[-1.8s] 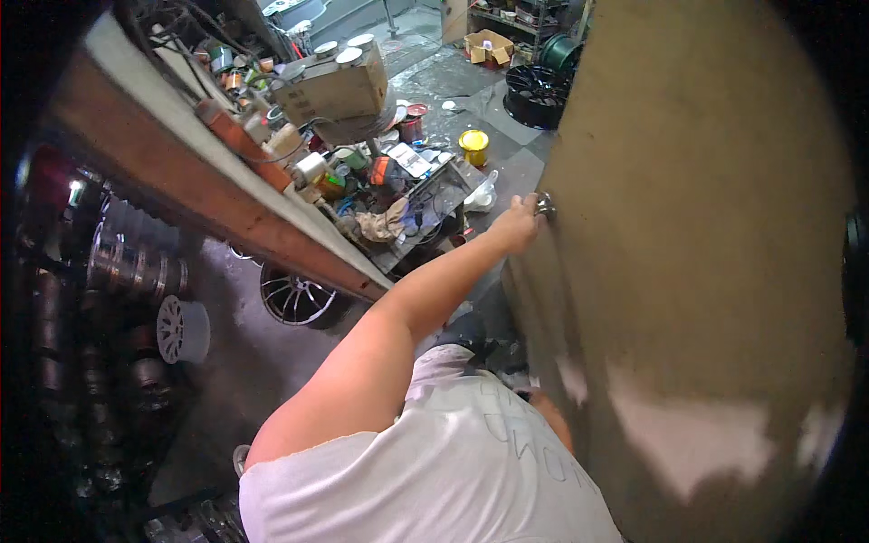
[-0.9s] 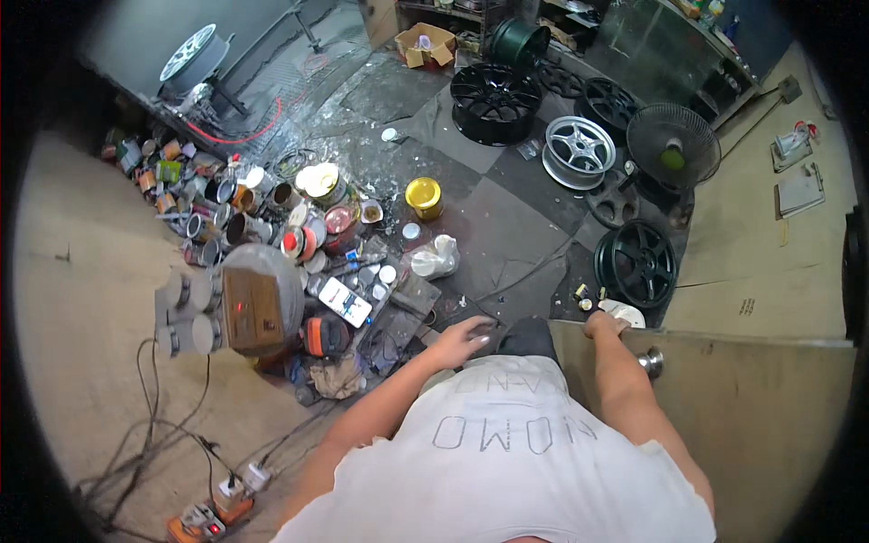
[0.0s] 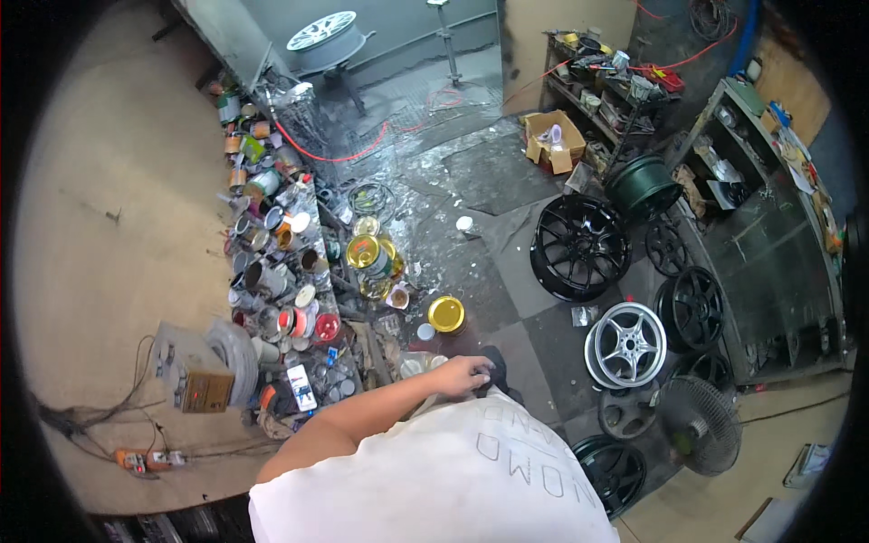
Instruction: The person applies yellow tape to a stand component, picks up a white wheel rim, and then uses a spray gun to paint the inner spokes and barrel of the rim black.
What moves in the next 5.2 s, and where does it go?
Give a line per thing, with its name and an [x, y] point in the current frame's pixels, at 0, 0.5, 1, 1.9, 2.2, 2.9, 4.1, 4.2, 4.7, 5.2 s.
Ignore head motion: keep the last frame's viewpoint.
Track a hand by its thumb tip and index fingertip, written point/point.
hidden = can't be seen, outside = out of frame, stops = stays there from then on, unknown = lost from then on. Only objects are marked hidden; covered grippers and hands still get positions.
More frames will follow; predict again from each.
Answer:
yellow masking tape roll: [572, 39] [572, 39] [572, 39] [572, 39] [572, 39] [571, 47] [438, 8] [438, 8] [438, 5] [450, 4]
left hand: [486, 381]/[490, 370] [505, 266]/[505, 266] [450, 185]/[450, 188] [425, 137]/[422, 143] [416, 103]/[414, 107] [440, 84]/[436, 90] [436, 15]/[434, 11] [436, 15]/[434, 12] [430, 18]/[430, 18] [415, 12]/[414, 13]
right hand: [570, 419]/[570, 420] [586, 313]/[588, 319] [551, 221]/[558, 227] [521, 124]/[527, 128] [536, 114]/[542, 118] [573, 57]/[571, 52] [453, 20]/[446, 25] [452, 20]/[445, 26] [440, 15]/[443, 9] [452, 14]/[451, 14]

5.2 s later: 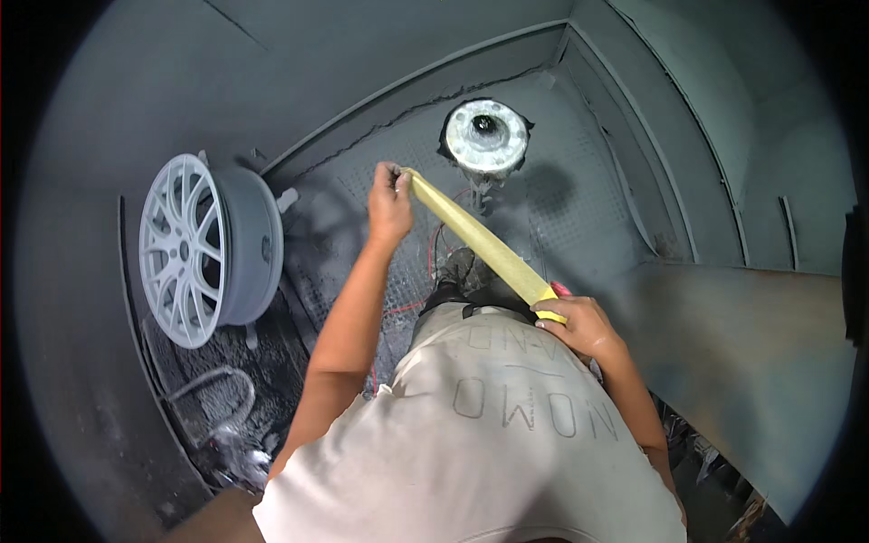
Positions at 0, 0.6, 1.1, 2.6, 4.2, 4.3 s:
yellow masking tape roll: [554, 303] [569, 232] [556, 198] [582, 204] [569, 118] [580, 124]
left hand: [406, 175]/[402, 175] [439, 109]/[437, 106] [490, 210]/[446, 133] [468, 185]/[453, 126] [479, 190]/[448, 117] [478, 193]/[448, 120]
right hand: [542, 326]/[538, 308] [553, 261]/[548, 253] [542, 228]/[534, 223] [564, 227]/[559, 231] [538, 106]/[540, 111] [539, 110]/[541, 116]

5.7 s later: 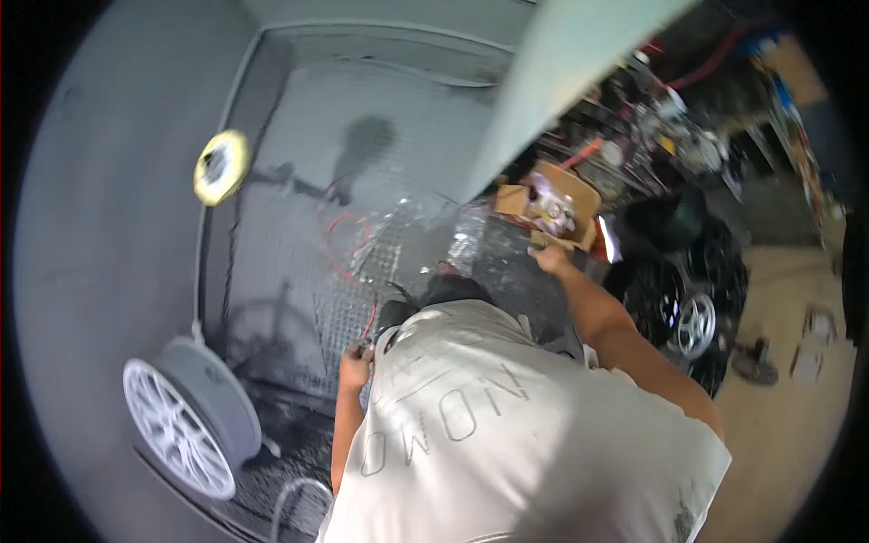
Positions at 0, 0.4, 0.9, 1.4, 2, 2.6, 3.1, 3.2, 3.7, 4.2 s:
white multi-spoke wheel rim: [190, 418] [190, 418] [190, 418] [190, 418] [177, 416] [167, 432] [117, 426] [104, 394] [141, 347] [137, 342]
left hand: [374, 350]/[374, 346] [384, 393]/[382, 394] [397, 443]/[399, 444] [244, 480]/[241, 477] [132, 406]/[132, 410] [115, 429]/[125, 432] unknown
right hand: [529, 253]/[546, 253] [435, 290]/[444, 279] [372, 318]/[382, 306] [256, 453]/[278, 476] [259, 459]/[258, 472] [259, 453]/[262, 466] [208, 403]/[213, 422] [180, 355]/[184, 375] [348, 205]/[359, 215] [347, 236]/[363, 243]

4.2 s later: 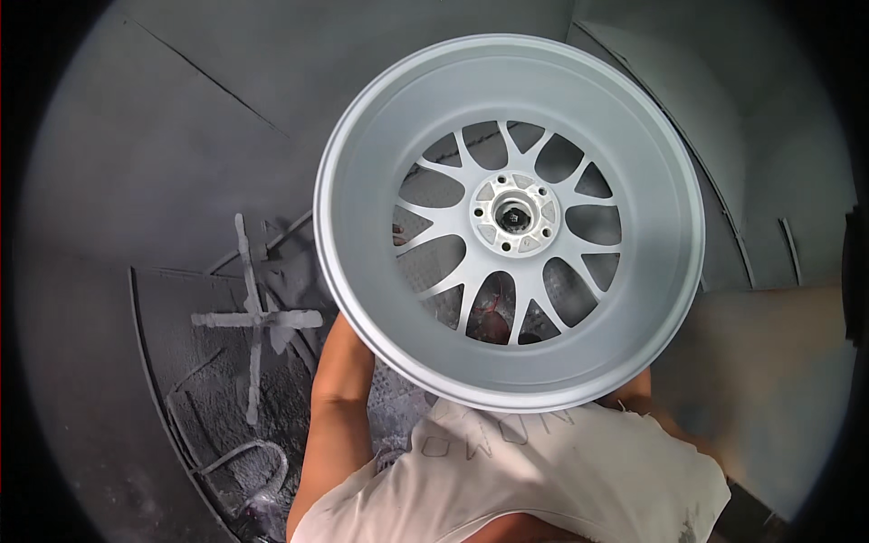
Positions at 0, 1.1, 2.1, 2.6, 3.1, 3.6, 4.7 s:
metal spray gun with paint cup: [305, 510] [305, 510] [298, 510] [426, 451] [580, 533] [624, 526] [685, 495]
red air hose: [425, 499] [425, 499] [405, 496] [455, 456] [524, 481] [533, 478] [500, 432]
left hand: [389, 237]/[395, 251] [307, 540]/[310, 542] [334, 531]/[331, 533] [462, 524]/[437, 509] outside/[553, 542] [589, 534]/[582, 530] [475, 510]/[492, 501]
right hand: [632, 365]/[626, 375] [478, 413]/[489, 413] [344, 492]/[345, 479] [411, 476]/[404, 453] [548, 541]/[558, 518] [595, 531]/[601, 506] [649, 502]/[659, 462]

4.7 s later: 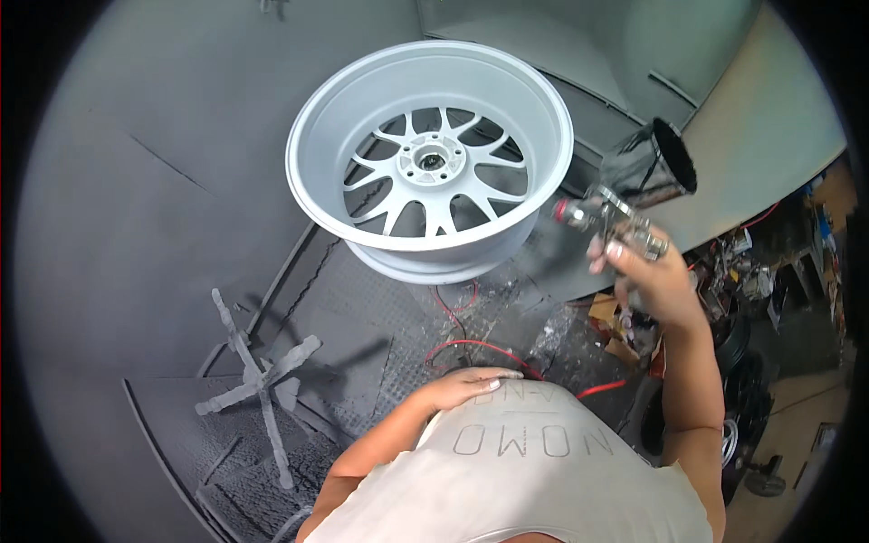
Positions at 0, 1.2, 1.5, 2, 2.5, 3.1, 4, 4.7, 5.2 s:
white multi-spoke wheel rim: [430, 160] [420, 156] [420, 155] [417, 157] [408, 158] stops
metal spray gun with paint cup: [622, 210] [654, 307] [675, 281] [661, 301] [655, 328] [643, 324] [651, 328] [636, 333] [641, 317]
red air hose: [509, 353] [554, 329] [545, 338] [545, 337] [559, 336] [544, 333] [551, 332] [541, 329] [543, 328]
left hand: [503, 388]/[517, 377] [485, 278]/[473, 236] [469, 276]/[460, 240] [433, 277]/[427, 247] [352, 270]/[352, 246] [432, 284]/[414, 244] [347, 266]/[340, 235] [444, 269]/[420, 227] [398, 262]/[386, 229]
right hand: [610, 249]/[599, 224] [627, 339]/[625, 304] [643, 308]/[644, 281] [635, 326]/[635, 296] [630, 356]/[623, 322] [616, 354]/[611, 321] [622, 360]/[616, 325] [610, 366]/[604, 330] [616, 351]/[610, 322]

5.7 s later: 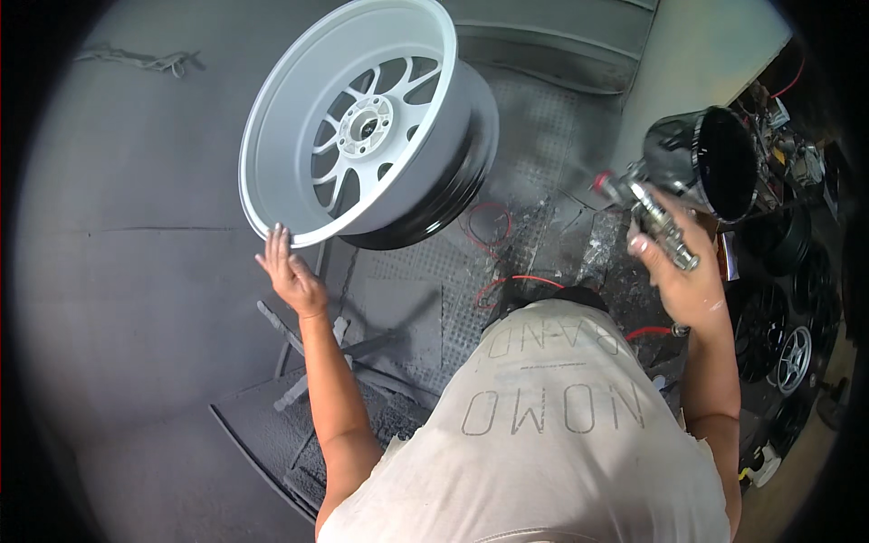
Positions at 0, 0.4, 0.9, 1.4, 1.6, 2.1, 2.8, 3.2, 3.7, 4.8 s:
white multi-spoke wheel rim: [367, 126] [368, 127] [371, 120] [373, 119] [378, 117] [385, 117] [388, 108] [389, 110] [386, 116] [377, 141]
metal spray gun with paint cup: [660, 208] [632, 253] [673, 207] [652, 250] [682, 207] [620, 278] [652, 214] [632, 240] [637, 261] [673, 262]
red air hose: [519, 278] [508, 274] [519, 270] [529, 269] [535, 271] [524, 267] [524, 250] [522, 246] [518, 252] [520, 300]
left hand: [290, 253]/[286, 229] [334, 247]/[327, 212] [321, 243]/[317, 214] [275, 236]/[272, 213] [286, 234]/[280, 209] [359, 227]/[343, 198] [356, 215]/[344, 190] [360, 210]/[347, 187] [321, 225]/[318, 202] [347, 277]/[321, 249]
right hand: [637, 241]/[640, 194] [619, 295]/[613, 253] [649, 247]/[652, 208] [635, 291]/[629, 241] [661, 243]/[663, 197] [609, 314]/[595, 270] [633, 246]/[632, 212] [624, 275]/[615, 236] [629, 299]/[612, 257] [649, 292]/[652, 252]

